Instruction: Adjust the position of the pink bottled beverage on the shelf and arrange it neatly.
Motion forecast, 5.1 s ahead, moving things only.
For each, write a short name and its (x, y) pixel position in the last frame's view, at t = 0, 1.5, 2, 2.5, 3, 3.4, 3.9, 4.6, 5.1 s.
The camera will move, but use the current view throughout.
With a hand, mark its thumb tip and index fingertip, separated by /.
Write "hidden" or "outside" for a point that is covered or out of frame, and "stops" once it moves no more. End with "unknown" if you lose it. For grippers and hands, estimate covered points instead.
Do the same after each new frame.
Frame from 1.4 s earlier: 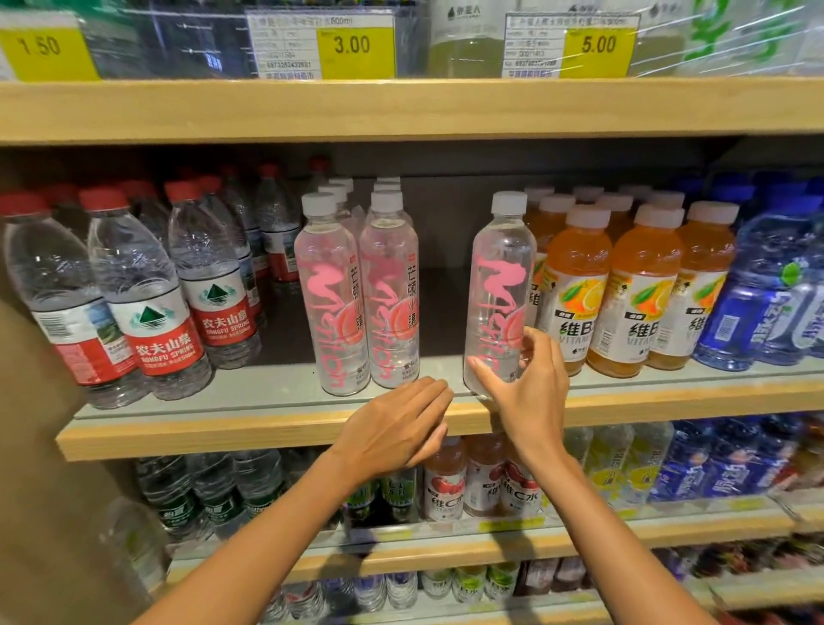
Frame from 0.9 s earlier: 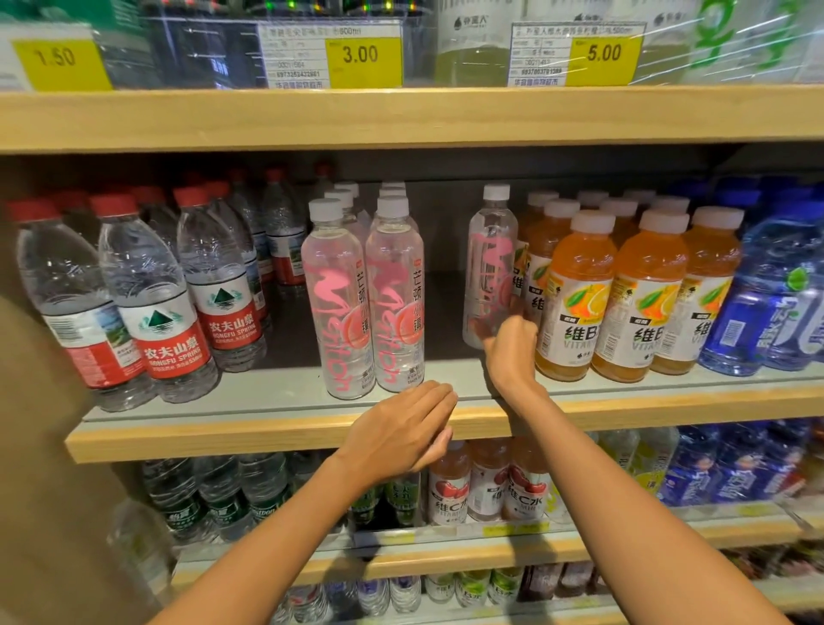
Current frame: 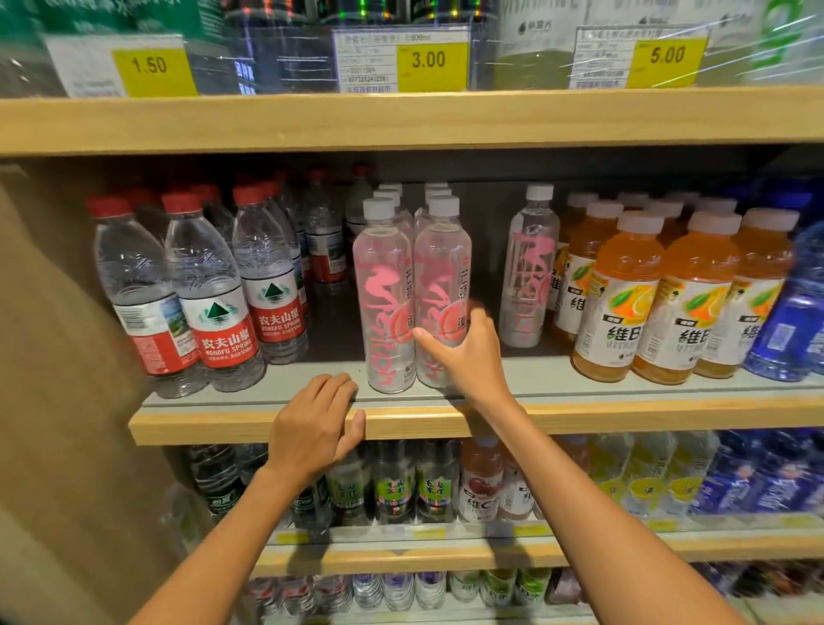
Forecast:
clear pink-label bottle with white cap: (442, 294) (460, 398) (483, 393) (463, 351) (471, 380) (480, 393) (546, 315) (551, 304) (538, 284)
left hand: (361, 397)/(350, 386) (467, 277)/(493, 270) (471, 281)/(493, 289) (466, 250)/(456, 254) (465, 256)/(499, 284) (469, 265)/(530, 294) (465, 382)/(464, 375) (466, 420)/(467, 391) (467, 420)/(466, 393)
right hand: (413, 331)/(448, 321) (480, 431)/(375, 455) (486, 453)/(424, 434) (437, 416)/(461, 364) (501, 412)/(426, 408) (459, 469)/(425, 433) (503, 374)/(524, 352) (511, 364)/(559, 335) (517, 340)/(557, 323)

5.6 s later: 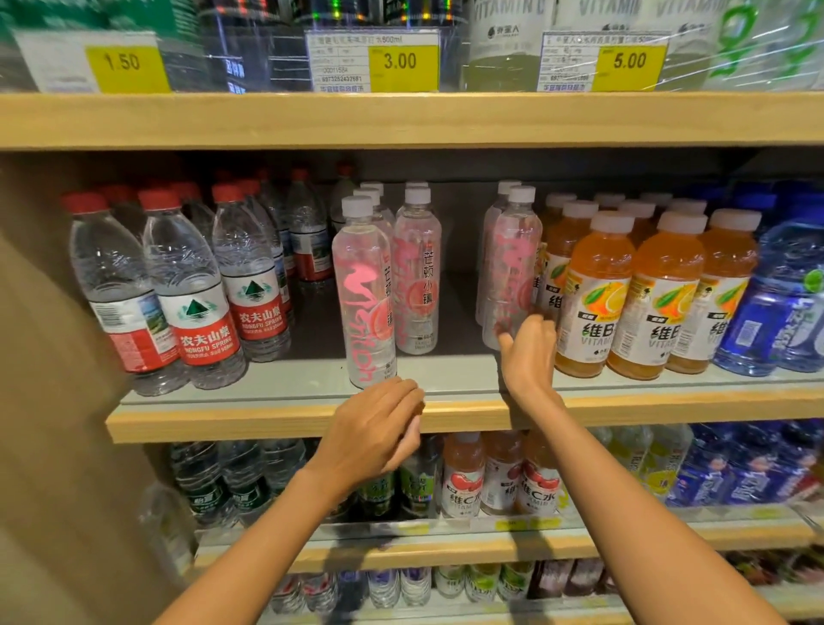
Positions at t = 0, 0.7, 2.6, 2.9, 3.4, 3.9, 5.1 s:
clear pink-label bottle with white cap: (416, 273) (418, 271) (442, 420) (453, 383) (431, 377) (444, 413) (520, 287)
left hand: (417, 411)/(417, 395) (337, 410)/(328, 388) (428, 297)/(474, 291) (406, 283)/(428, 293) (446, 285)/(439, 291) (458, 314)/(483, 309) (453, 411)/(443, 393)
right hand: (508, 331)/(527, 322) (394, 319)/(418, 301) (440, 462)/(383, 449) (436, 435)/(431, 394) (417, 434)/(437, 389) (418, 462)/(414, 412) (483, 314)/(539, 297)

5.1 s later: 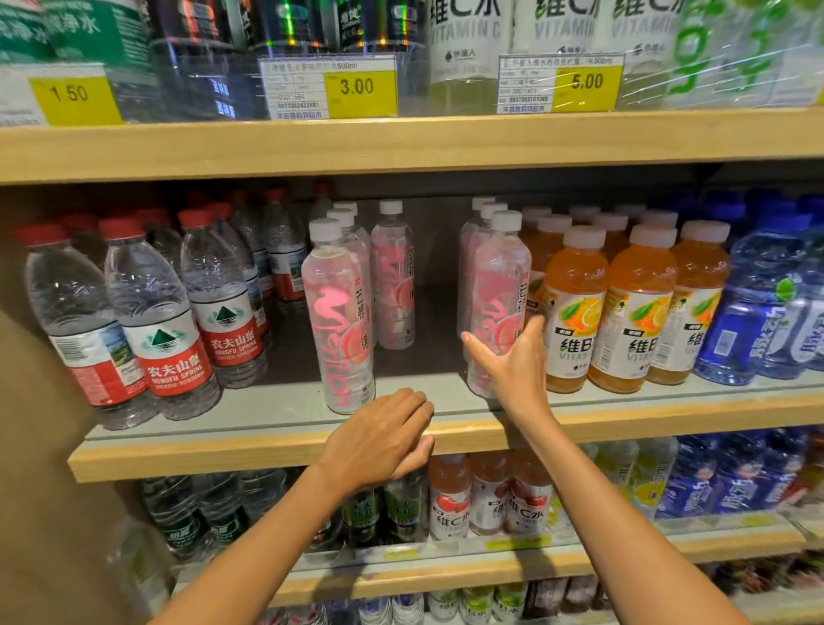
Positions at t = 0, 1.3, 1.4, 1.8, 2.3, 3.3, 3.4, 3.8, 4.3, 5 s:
clear pink-label bottle with white cap: (393, 274) (395, 267) (395, 267) (410, 281) (394, 367) (371, 409) (391, 387) (398, 376) (384, 407) (425, 339)
left hand: (433, 433)/(424, 413) (312, 421)/(306, 411) (312, 419)/(306, 409) (315, 422)/(307, 413) (333, 323)/(359, 326) (349, 299)/(417, 307) (359, 286)/(388, 300) (416, 284)/(403, 281) (366, 288)/(427, 301) (312, 381)/(319, 382)
right hand: (461, 332)/(518, 312) (372, 322)/(404, 300) (368, 315)/(402, 295) (384, 321)/(413, 305) (359, 428)/(392, 387) (390, 459)/(334, 464) (397, 449)/(362, 438) (384, 444)/(410, 411) (401, 470)/(353, 440) (396, 392)/(419, 364)

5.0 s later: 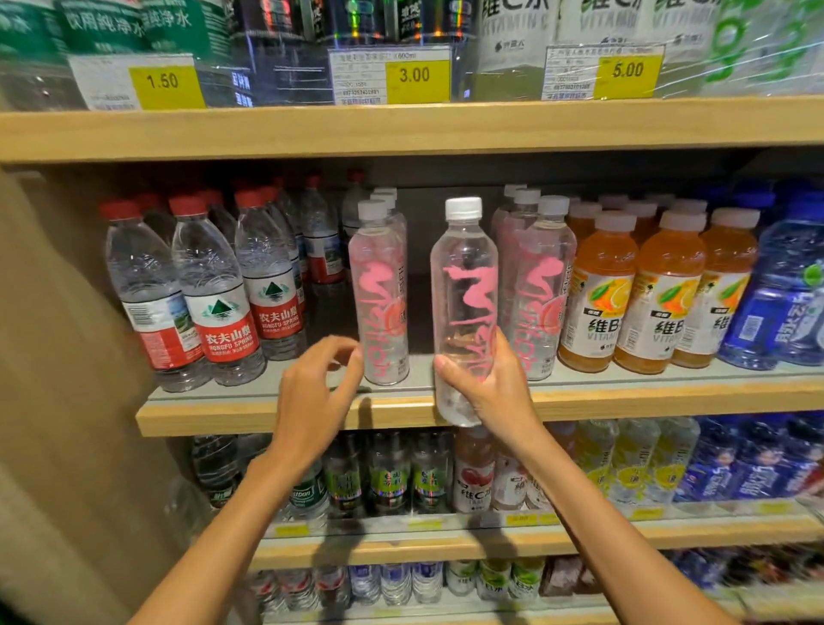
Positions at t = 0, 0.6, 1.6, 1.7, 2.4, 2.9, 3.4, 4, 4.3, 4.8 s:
clear pink-label bottle with white cap: (463, 312) (464, 286) (469, 273) stops
clear pink-label bottle with white cap: (380, 295) (380, 295) (380, 295) (380, 295) (389, 309) (392, 351) (412, 368) (431, 347) (422, 356) (432, 374)
left hand: (358, 348)/(363, 351) (360, 400)/(351, 384) (362, 402)/(352, 387) (361, 403)/(353, 387) (333, 347)/(339, 343) (421, 273)/(409, 270) (402, 252)/(462, 270) (426, 260)/(430, 272) (435, 264)/(432, 282) (427, 271)/(476, 282)
right hand: (435, 361)/(455, 337) (431, 326)/(470, 314) (451, 326)/(485, 314) (414, 330)/(439, 312) (365, 356)/(393, 330) (366, 421)/(392, 377) (429, 394)/(349, 432) (418, 404)/(424, 374) (402, 425)/(432, 376) (413, 426)/(396, 405)

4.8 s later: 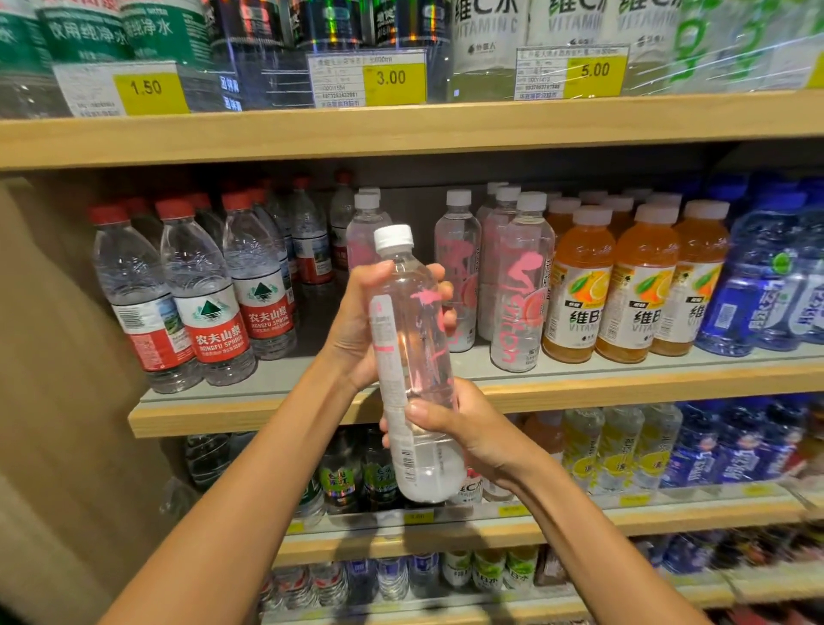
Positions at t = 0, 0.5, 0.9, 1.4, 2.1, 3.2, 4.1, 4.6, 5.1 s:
clear pink-label bottle with white cap: (415, 365) (461, 314) (470, 298) (462, 291) (457, 271) stops
clear pink-label bottle with white cap: (363, 236) (363, 236) (363, 236) (363, 236) (363, 236) (360, 272) (375, 354) (402, 372) (417, 352)
left hand: (406, 265)/(455, 276) (397, 352)/(397, 348) (388, 400)/(382, 380) (388, 402)/(381, 382) (389, 400)/(380, 381) (338, 400)/(330, 381) (382, 270)/(378, 282) (374, 254)/(431, 272) (393, 270)/(397, 279)
right hand: (397, 415)/(383, 397) (426, 354)/(455, 337) (438, 333)/(491, 306) (449, 353)/(488, 322) (448, 326)/(472, 317) (349, 314)/(373, 302) (364, 403)/(372, 370) (401, 414)/(354, 424) (394, 407)/(424, 376)

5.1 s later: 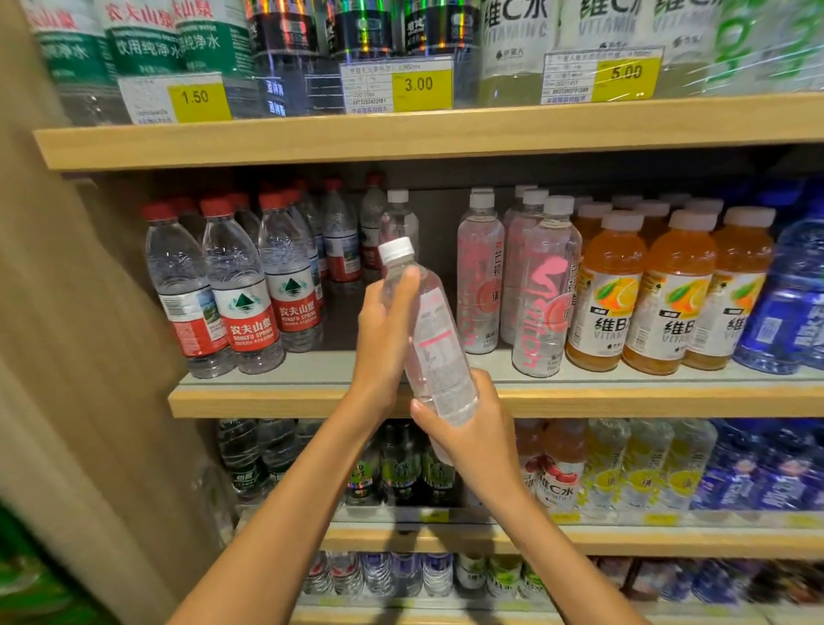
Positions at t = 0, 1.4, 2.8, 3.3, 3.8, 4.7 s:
clear pink-label bottle with white cap: (431, 350) (475, 310) (490, 292) stops
clear pink-label bottle with white cap: (398, 222) (398, 222) (398, 222) (398, 222) (388, 253) (401, 347)
left hand: (413, 270)/(419, 279) (411, 362)/(409, 353) (400, 395)/(394, 381) (379, 395)/(369, 380) (379, 398)/(367, 379) (427, 276)/(420, 283)
right hand: (409, 403)/(441, 375) (443, 355)/(476, 336) (468, 351)/(515, 319) (415, 346)/(424, 324) (378, 293)/(404, 282) (386, 405)/(409, 373)

